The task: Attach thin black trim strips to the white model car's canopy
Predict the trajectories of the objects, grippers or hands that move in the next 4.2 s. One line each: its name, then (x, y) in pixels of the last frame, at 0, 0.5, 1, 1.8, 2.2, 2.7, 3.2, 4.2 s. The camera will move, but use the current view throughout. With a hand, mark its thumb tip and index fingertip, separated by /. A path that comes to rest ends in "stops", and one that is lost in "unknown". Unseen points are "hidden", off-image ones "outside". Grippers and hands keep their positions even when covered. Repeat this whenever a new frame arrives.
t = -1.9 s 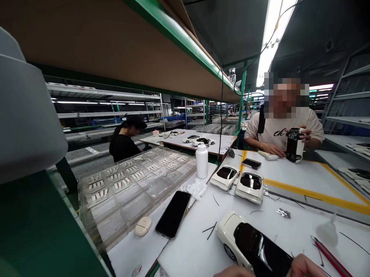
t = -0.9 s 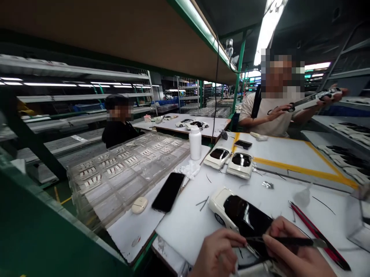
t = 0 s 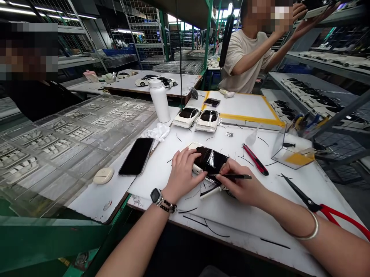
metal tweezers: (232, 176) (234, 175) (233, 175) (230, 178) (225, 171) (228, 170) (222, 171) (227, 173)

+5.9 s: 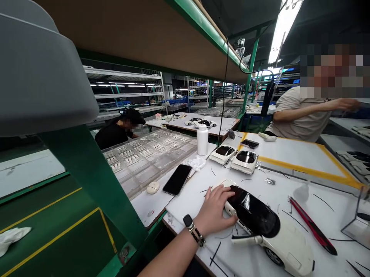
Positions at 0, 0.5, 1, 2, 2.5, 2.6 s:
white model car with black canopy: (263, 223) (262, 222) (257, 217) (261, 219) (253, 214) (253, 214)
metal tweezers: hidden hidden outside outside (301, 222) (298, 218)
thin black trim strip: hidden hidden hidden (326, 271) (252, 214) (251, 213)
left hand: (238, 221)/(237, 196) (237, 223)/(237, 195) (233, 213)/(235, 192) (235, 214)/(237, 193) (229, 203)/(235, 191) (229, 203)/(235, 191)

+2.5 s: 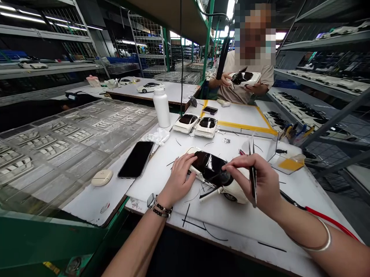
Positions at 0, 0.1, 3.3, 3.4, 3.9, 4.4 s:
metal tweezers: (253, 171) (250, 168) hidden hidden hidden outside
thin black trim strip: (215, 175) (214, 175) hidden hidden hidden (319, 151)
left hand: (194, 171)/(199, 158) (195, 170)/(199, 158) (205, 178)/(198, 148) (206, 181)/(202, 147) (201, 181)/(199, 148) (190, 175)/(197, 148)

